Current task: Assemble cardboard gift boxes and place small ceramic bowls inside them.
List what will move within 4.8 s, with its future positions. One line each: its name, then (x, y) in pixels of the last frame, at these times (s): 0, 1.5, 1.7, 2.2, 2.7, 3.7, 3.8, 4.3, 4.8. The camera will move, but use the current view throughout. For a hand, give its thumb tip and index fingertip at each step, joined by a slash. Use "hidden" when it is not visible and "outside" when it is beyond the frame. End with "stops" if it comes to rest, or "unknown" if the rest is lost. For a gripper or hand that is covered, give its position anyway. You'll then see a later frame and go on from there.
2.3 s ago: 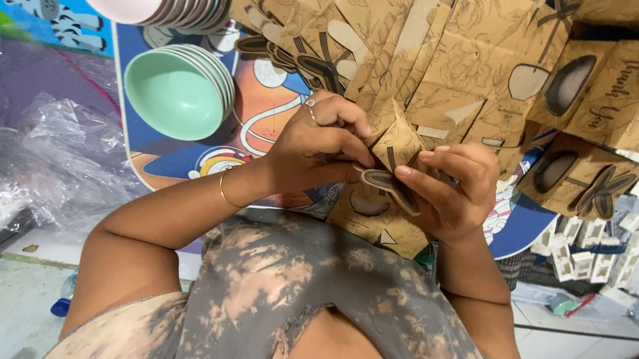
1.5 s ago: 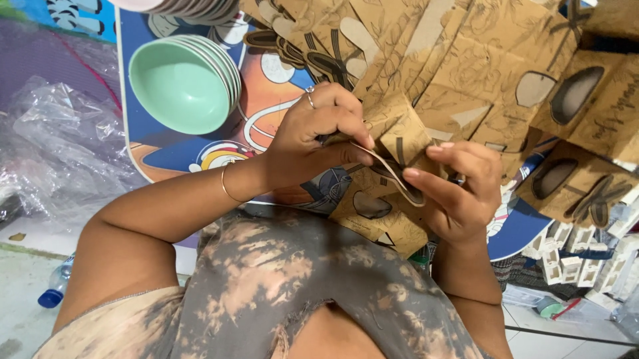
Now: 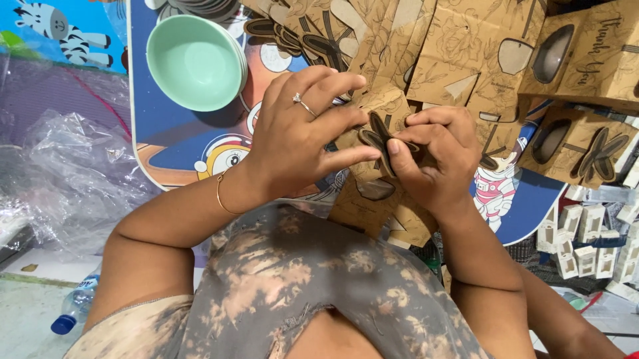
brown cardboard gift box with bow: (384, 135) (371, 165) (385, 160) stops
blue cartoon lap table: (359, 75) (359, 75) (359, 75) (412, 66) (417, 43) (410, 48) (411, 49) (409, 57) (412, 61)
left hand: (382, 151)/(359, 119) (332, 154)/(346, 157) (227, 162)/(232, 166) (184, 119)/(167, 87) (191, 110)/(178, 72) (178, 101)/(167, 66) (178, 101)/(166, 66) (179, 100)/(165, 63) (177, 97)/(163, 59)
right hand: (395, 137)/(402, 135) (495, 152)/(509, 145) (615, 190)/(628, 208) (614, 226)/(628, 226) (572, 195)/(574, 182) (570, 190)/(571, 178) stops

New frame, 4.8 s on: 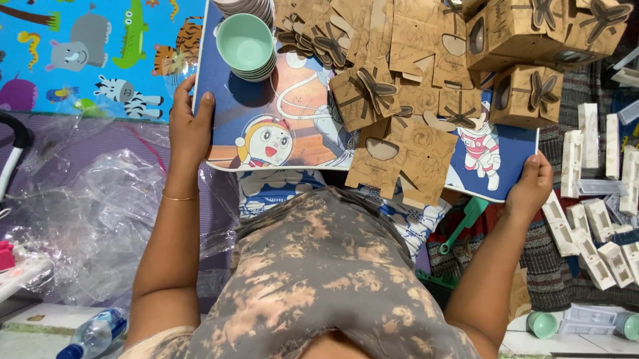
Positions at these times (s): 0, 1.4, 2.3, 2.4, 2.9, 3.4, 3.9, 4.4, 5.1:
brown cardboard gift box with bow: (364, 96) (364, 96) (364, 96) (364, 96) (355, 109) (360, 115) (363, 113) (363, 111) (365, 117)
blue cartoon lap table: (371, 60) (357, 50) (375, 41) stops
left hand: (207, 92)/(198, 76) (212, 72)/(208, 66) (286, 113)/(283, 99) (326, 129)/(328, 111) (360, 159)/(363, 84) (350, 126)/(360, 78) (355, 126)/(362, 87) (356, 125)/(362, 115) (352, 117)/(355, 115)
right hand: (537, 158)/(534, 152) (530, 134)/(516, 152) (576, 140)/(583, 128) (553, 133)/(552, 126) (394, 106)/(392, 88) (393, 110)/(386, 101) (380, 129)/(380, 120) (382, 123)/(382, 121) (386, 127)/(387, 129)

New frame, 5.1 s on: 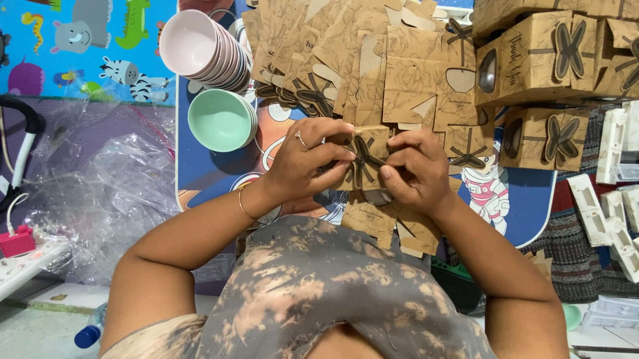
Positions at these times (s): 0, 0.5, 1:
left hand: (349, 160)/(352, 158) (351, 161)/(348, 150) (355, 163)/(328, 167)
right hand: (387, 166)/(390, 165) (377, 179)/(383, 176) (376, 177)/(384, 175)

